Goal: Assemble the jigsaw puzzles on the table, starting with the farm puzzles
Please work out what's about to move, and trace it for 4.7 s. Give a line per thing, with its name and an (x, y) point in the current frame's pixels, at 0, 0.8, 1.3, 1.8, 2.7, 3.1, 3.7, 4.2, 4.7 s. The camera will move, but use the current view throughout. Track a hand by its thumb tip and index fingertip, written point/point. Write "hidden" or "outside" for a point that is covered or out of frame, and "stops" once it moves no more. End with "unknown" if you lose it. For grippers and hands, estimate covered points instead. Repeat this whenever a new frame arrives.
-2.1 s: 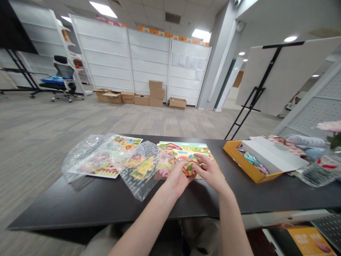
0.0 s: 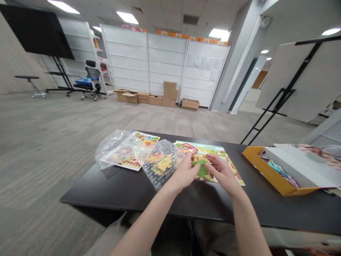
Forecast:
bunch of orange and green puzzle pieces: (200, 167) (193, 173) (176, 165) hidden hidden hidden hidden hidden hidden
green puzzle piece: hidden hidden hidden hidden hidden (180, 143) (196, 146) hidden hidden
blue elephant puzzle pieces: (226, 165) (226, 165) (226, 165) (226, 165) (226, 165) (226, 165) (226, 165) (226, 165) (227, 172)
left hand: (201, 167)/(199, 152) (171, 163)/(175, 162) (172, 157)/(175, 155) (169, 153)/(172, 152) (169, 153)/(174, 152) (166, 150)/(171, 147) (169, 151)/(173, 149) (171, 151)/(174, 147) (180, 160)/(184, 160)
right hand: (205, 164)/(203, 158) (191, 165)/(199, 167) (174, 158)/(181, 162) (181, 161)/(177, 161) (203, 157)/(201, 155) (179, 147)/(176, 142) (200, 142)/(201, 147) (175, 159)/(176, 154) (230, 168)/(238, 168)

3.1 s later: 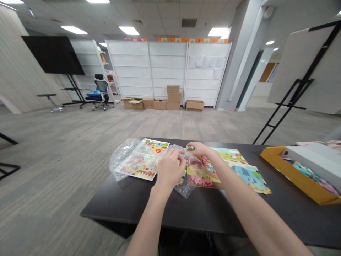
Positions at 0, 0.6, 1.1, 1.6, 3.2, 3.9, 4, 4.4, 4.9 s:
clear bag of puzzle pieces: (178, 169) (179, 171) (180, 169) (170, 167) (176, 172) stops
green puzzle piece: (190, 148) (209, 151) hidden hidden hidden hidden hidden hidden hidden
blue elephant puzzle pieces: (248, 178) (248, 178) (248, 178) (246, 178) (251, 194) (252, 191) (253, 190) (250, 184) (249, 180)
left hand: (179, 158)/(183, 154) (182, 158)/(185, 155) (184, 159)/(187, 154) (194, 168)/(198, 167) (231, 200)/(233, 192) (236, 204)/(235, 188) (236, 205)/(235, 187) (233, 198)/(234, 182) (228, 191)/(226, 179)
right hand: (189, 152)/(187, 147) (214, 147)/(215, 151) (189, 167)/(189, 161) (249, 173)/(257, 172) (248, 183)/(250, 180) (250, 173)/(250, 170) unknown

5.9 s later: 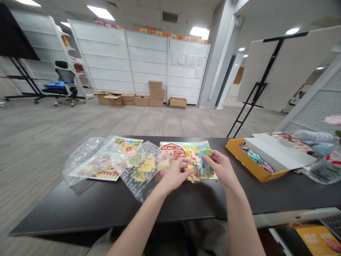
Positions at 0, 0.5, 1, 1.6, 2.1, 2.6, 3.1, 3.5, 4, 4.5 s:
blue elephant puzzle pieces: (201, 164) (191, 163) (187, 158) (183, 161) (154, 171) hidden hidden hidden hidden hidden
cream and blue puzzle pieces: (197, 168) (197, 168) (197, 168) (197, 168) (197, 168) (197, 168) (193, 173) (194, 176) (188, 177) (195, 176)
left hand: (195, 171)/(191, 165) (192, 171)/(190, 163) (190, 161)/(184, 154) (162, 171)/(161, 162) (150, 158)/(152, 157) (155, 160)/(158, 152) (185, 176)/(187, 161) (183, 184)/(186, 168) (181, 182)/(185, 168) (201, 190)/(198, 167)
right hand: (202, 157)/(202, 155) (192, 154)/(193, 155) (190, 159)/(190, 160) (186, 159)/(190, 158) (154, 162)/(156, 162) (190, 162)/(189, 159) (201, 179)/(198, 167) (203, 178)/(201, 171) (191, 173)/(191, 171) (202, 163)/(199, 166)

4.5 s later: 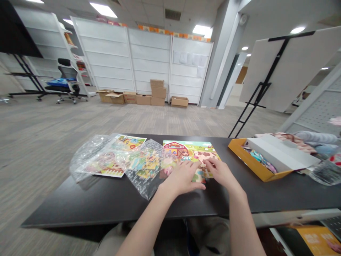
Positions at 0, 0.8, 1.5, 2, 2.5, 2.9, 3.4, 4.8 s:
clear bag of puzzle pieces: (146, 166) (146, 166) (147, 158) (148, 161) (148, 164) (152, 164) (177, 164) (187, 173)
cream and blue puzzle pieces: (199, 174) (200, 170) (177, 172) (143, 176) hidden hidden hidden hidden
left hand: (204, 188)/(201, 166) (198, 179)/(200, 163) (157, 172)/(160, 167) (153, 158)/(154, 160) (156, 156)/(158, 158) (163, 145)/(164, 146) (187, 148)/(185, 150) (177, 165)/(176, 156)
right hand: (206, 162)/(202, 165) (197, 170)/(199, 167) (185, 163)/(187, 159) (156, 158)/(162, 158) (165, 160)/(165, 158) (178, 180)/(182, 174) (188, 176)/(190, 170) (201, 147)/(188, 147)

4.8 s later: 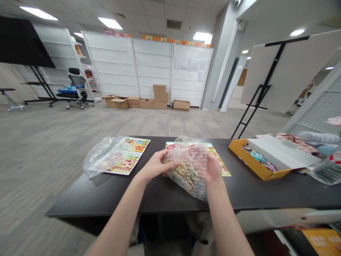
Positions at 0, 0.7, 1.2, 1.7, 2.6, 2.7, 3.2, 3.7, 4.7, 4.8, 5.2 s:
clear bag of puzzle pieces: (188, 169) (215, 158) (271, 150) (272, 153) (267, 153) stops
empty clear plastic bag: (104, 157) (104, 157) (104, 157) (104, 157) (104, 157) (104, 157) (104, 153) (120, 143) (135, 154) stops
pink pig puzzle pieces: hidden hidden hidden (167, 169) (167, 169) (167, 169) (167, 169) (167, 169) (167, 169) (167, 169) (177, 167)
left hand: (179, 162)/(178, 155) (200, 156)/(192, 148) (185, 169)/(186, 166) (182, 177)/(179, 168) (174, 175)/(172, 169) (171, 175)/(170, 170) (115, 163)/(113, 159) (131, 152)/(131, 152) (174, 179)/(173, 170) (175, 179)/(173, 171) (175, 174)/(172, 172)
right hand: (200, 146)/(189, 146) (219, 153)/(220, 153) (279, 143)/(285, 148) (276, 152)/(301, 146) (181, 164)/(182, 165) (180, 167)/(180, 168) (181, 169)/(180, 168) (180, 171)/(180, 169) (183, 176)/(186, 168) (185, 177)/(186, 168) (183, 179)/(184, 169)

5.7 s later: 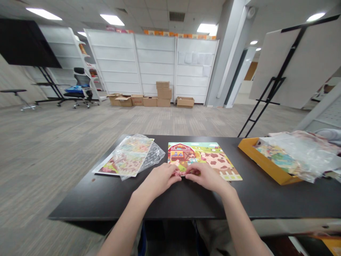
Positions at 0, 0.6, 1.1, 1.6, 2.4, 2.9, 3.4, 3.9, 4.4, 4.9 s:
pink pig puzzle pieces: (182, 174) (183, 175) (188, 173) (193, 172) (185, 179) (182, 189) (182, 189) (182, 189) (182, 189) hidden
brown and green puzzle piece: hidden hidden hidden hidden hidden (196, 172) (199, 168) (198, 168) (197, 171) (179, 184)
left hand: (180, 177)/(177, 174) (179, 182)/(179, 174) (177, 170)/(177, 170) (187, 169)/(189, 167) (185, 187)/(187, 183) (190, 184)/(187, 180) (195, 170)/(194, 170) (195, 169)/(195, 169) (196, 179)/(199, 166) (176, 195)/(180, 178)
right hand: (186, 176)/(186, 176) (189, 181)/(188, 171) (190, 180)/(189, 170) (189, 181)/(187, 162) (191, 184)/(189, 174) (202, 179)/(201, 167) (207, 178)/(204, 165) (205, 169)/(200, 169) (201, 168)/(198, 168) (214, 165)/(213, 165)

